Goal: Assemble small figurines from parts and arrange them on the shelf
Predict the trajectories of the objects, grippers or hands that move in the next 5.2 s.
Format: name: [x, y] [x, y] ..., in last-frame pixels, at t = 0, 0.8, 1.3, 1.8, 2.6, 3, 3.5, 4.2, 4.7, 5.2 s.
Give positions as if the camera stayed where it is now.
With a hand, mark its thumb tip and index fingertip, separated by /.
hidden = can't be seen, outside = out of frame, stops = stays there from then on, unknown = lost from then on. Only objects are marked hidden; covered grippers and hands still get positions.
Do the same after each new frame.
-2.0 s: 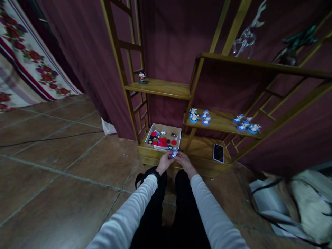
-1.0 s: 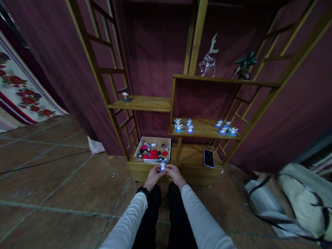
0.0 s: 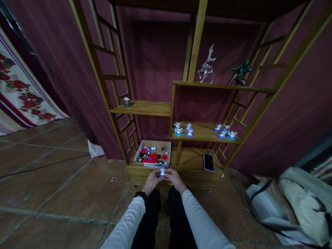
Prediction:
left hand: [166, 178]/[163, 173] [166, 179]/[164, 173] [165, 179]/[163, 173] [164, 177]/[166, 169] [162, 177]/[166, 169] [162, 177]/[167, 169] [163, 178]/[167, 170] [166, 173]/[164, 171] [164, 172]/[162, 170] [164, 175]/[163, 169]
right hand: [163, 173]/[165, 174] [164, 173]/[164, 173] [165, 174]/[165, 173] [164, 175]/[165, 170] [168, 174]/[167, 168] [169, 174]/[167, 169] [168, 174]/[168, 169] [167, 171]/[167, 169] stops

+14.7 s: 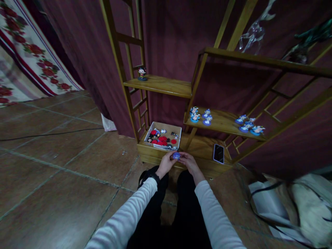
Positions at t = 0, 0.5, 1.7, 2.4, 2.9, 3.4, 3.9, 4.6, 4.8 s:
small purple and white figurine: [176, 156] [179, 158] [181, 160] [181, 161] [181, 161] [181, 161] [179, 156] stops

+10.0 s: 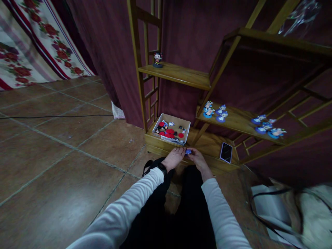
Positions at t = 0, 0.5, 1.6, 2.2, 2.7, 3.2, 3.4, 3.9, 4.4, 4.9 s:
small purple and white figurine: [188, 151] [188, 152] [186, 150] [186, 147] stops
left hand: [181, 155]/[187, 149] [182, 155]/[187, 150] [186, 156]/[188, 153] [187, 153]/[186, 149] [186, 150]/[186, 149] [187, 148]/[186, 149] [187, 149]/[186, 149] [187, 151]/[184, 149] stops
right hand: [188, 155]/[188, 150] [188, 156]/[188, 150] [189, 153]/[188, 150] [189, 151]/[187, 148] [189, 148]/[187, 149] [190, 147]/[188, 149] [190, 147]/[188, 149] [189, 150]/[187, 148] stops

